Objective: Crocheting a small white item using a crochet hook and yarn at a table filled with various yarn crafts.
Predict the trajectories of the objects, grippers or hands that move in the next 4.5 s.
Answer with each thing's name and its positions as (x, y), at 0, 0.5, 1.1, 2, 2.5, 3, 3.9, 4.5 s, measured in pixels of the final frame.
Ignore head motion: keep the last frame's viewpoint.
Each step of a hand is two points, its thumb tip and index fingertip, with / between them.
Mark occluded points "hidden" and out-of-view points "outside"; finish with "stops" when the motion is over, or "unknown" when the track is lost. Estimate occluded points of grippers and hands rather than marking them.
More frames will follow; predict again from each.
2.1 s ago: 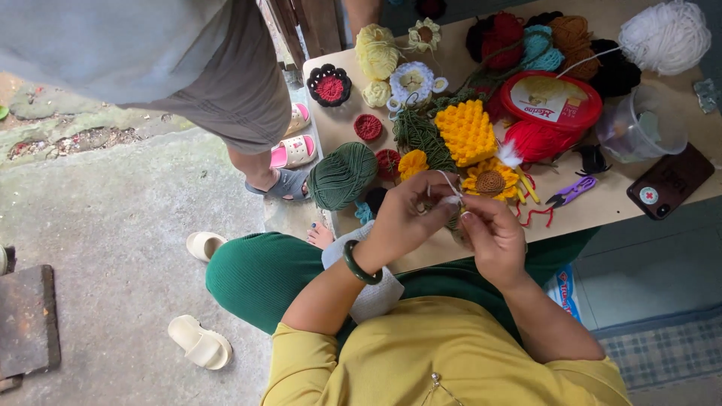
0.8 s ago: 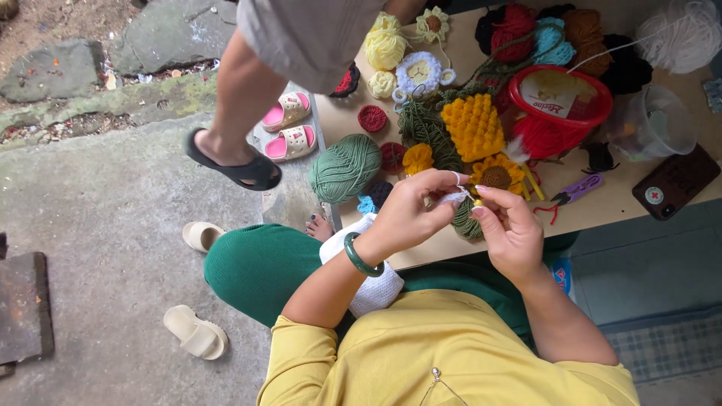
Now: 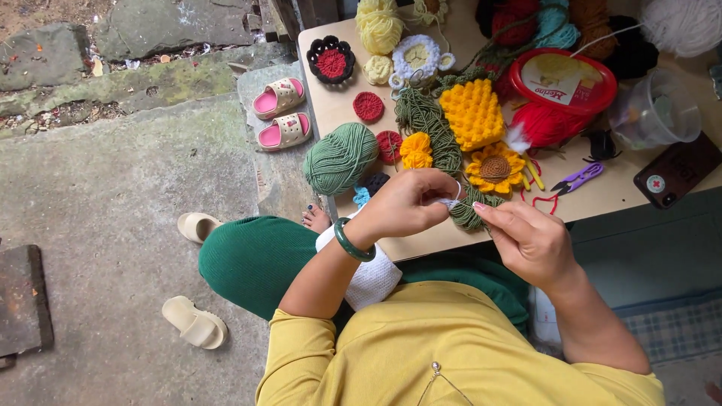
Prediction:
white crocheted bag: (371, 277) (369, 278) (372, 280) (370, 273) (371, 270) (449, 157) (444, 163) (440, 157)
yellow-handled crochet hook: (478, 210) (477, 200) (482, 136) (481, 132) (481, 128) (587, 103) (555, 68) (567, 82)
left hand: (447, 210)/(461, 198) (457, 210)/(467, 192) (469, 175)/(462, 145) (448, 151)/(464, 146) (448, 156)/(426, 128) (430, 226)/(447, 167) (450, 208)/(451, 179) (447, 180)/(453, 171)
right hand: (488, 216)/(477, 213) (480, 211)/(469, 189) (489, 148)/(479, 127) (471, 144)/(462, 138) (454, 146)/(454, 119) (492, 139)/(491, 95) (522, 59)/(539, 63) (523, 85)/(540, 75)

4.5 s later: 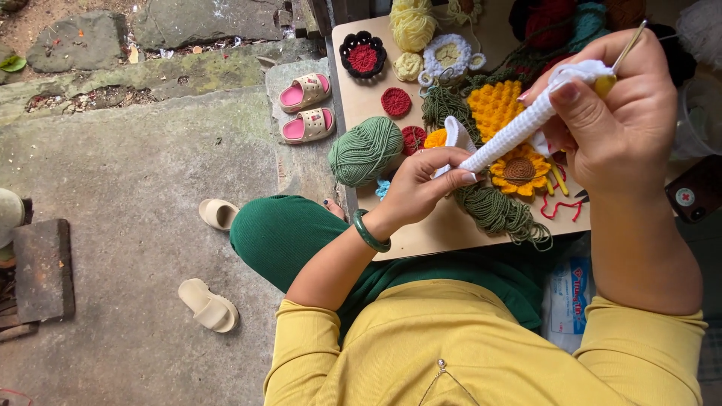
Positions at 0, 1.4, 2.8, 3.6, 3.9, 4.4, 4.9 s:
white crocheted bag: (468, 152) (451, 162) (441, 193) (462, 178) (462, 174) (456, 175) (465, 178)
yellow-handled crochet hook: (606, 81) (585, 50) (494, 166) hidden hidden hidden hidden
left hand: (472, 177)/(479, 169) (434, 161)/(446, 143) (425, 143)/(440, 126) (423, 172)/(430, 159) (421, 161)/(428, 149) (408, 140)/(428, 149) (405, 148)/(431, 140)
right hand: (561, 82)/(578, 74) (557, 35)/(554, 26) (478, 172)/(479, 159) (532, 142)/(528, 133) (512, 142)/(511, 133) (507, 138)/(514, 126) (507, 138)/(508, 131)

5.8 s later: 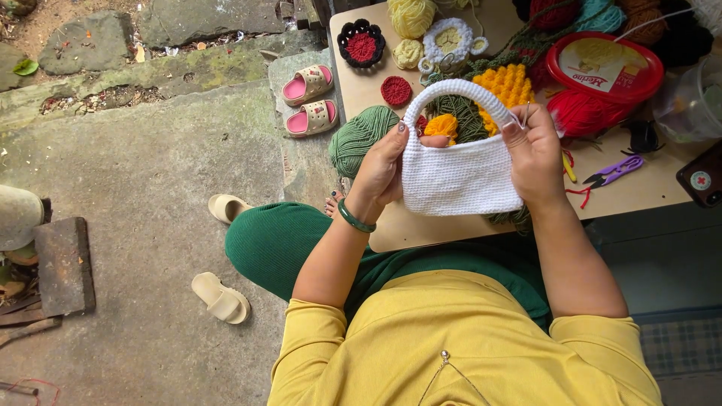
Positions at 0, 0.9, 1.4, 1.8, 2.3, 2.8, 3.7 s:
white crocheted bag: (460, 171) (466, 199) (462, 197) (413, 135) (451, 147) (458, 150) (454, 136)
yellow-handled crochet hook: hidden (512, 162) (509, 161) (591, 64) (592, 184) (575, 202) (522, 136)
left hand: (405, 129)/(421, 124) (432, 166)/(441, 158) (422, 153)/(438, 138) (479, 18)/outside (500, 203)/(521, 192) (541, 214)/(534, 179) (493, 150)/(487, 153)
right hand: (511, 118)/(511, 116) (489, 163)/(488, 156) (483, 166)/(482, 153) outside/(581, 7) (579, 191)/(575, 158) (561, 206)/(564, 185) (516, 141)/(525, 117)

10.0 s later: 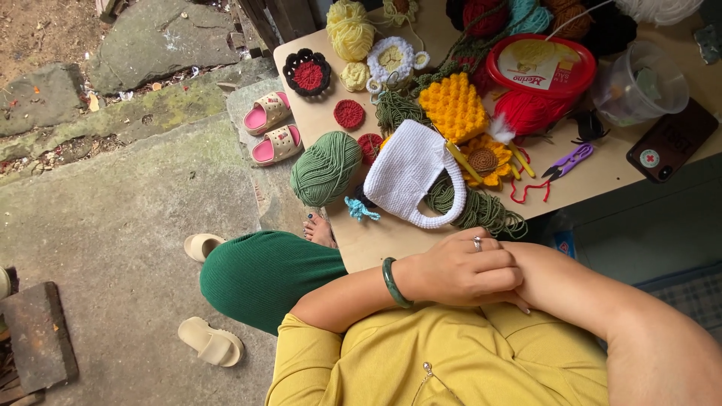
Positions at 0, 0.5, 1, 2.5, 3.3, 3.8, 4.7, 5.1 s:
white yarn strand: hidden hidden (563, 27) hidden (406, 158) (410, 151) (433, 174) (434, 182)
left hand: (526, 304)/(527, 279) (484, 348)/(544, 256) (307, 269)/(259, 195) (359, 174)/(351, 153) (399, 158)/(399, 156) (403, 153)/(409, 144) (433, 183)/(436, 179) (431, 192)/(439, 184)

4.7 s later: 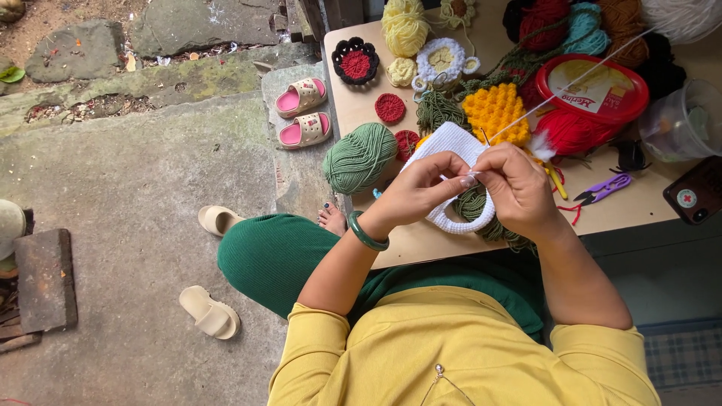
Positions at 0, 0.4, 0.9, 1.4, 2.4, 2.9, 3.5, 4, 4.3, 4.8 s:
white yarn strand: (472, 174) (473, 181) (472, 175) (474, 177) (476, 182) (473, 185) (475, 177) (479, 177) (482, 176) (486, 180)
right hand: (477, 167)/(473, 169) (486, 174)/(471, 179) (493, 181)/(480, 170) (480, 175)/(476, 170) (481, 176)/(482, 176) (479, 176)/(480, 179) (484, 173)/(482, 166) (492, 178)/(493, 166) (500, 169)/(494, 167) (504, 170)/(499, 175)

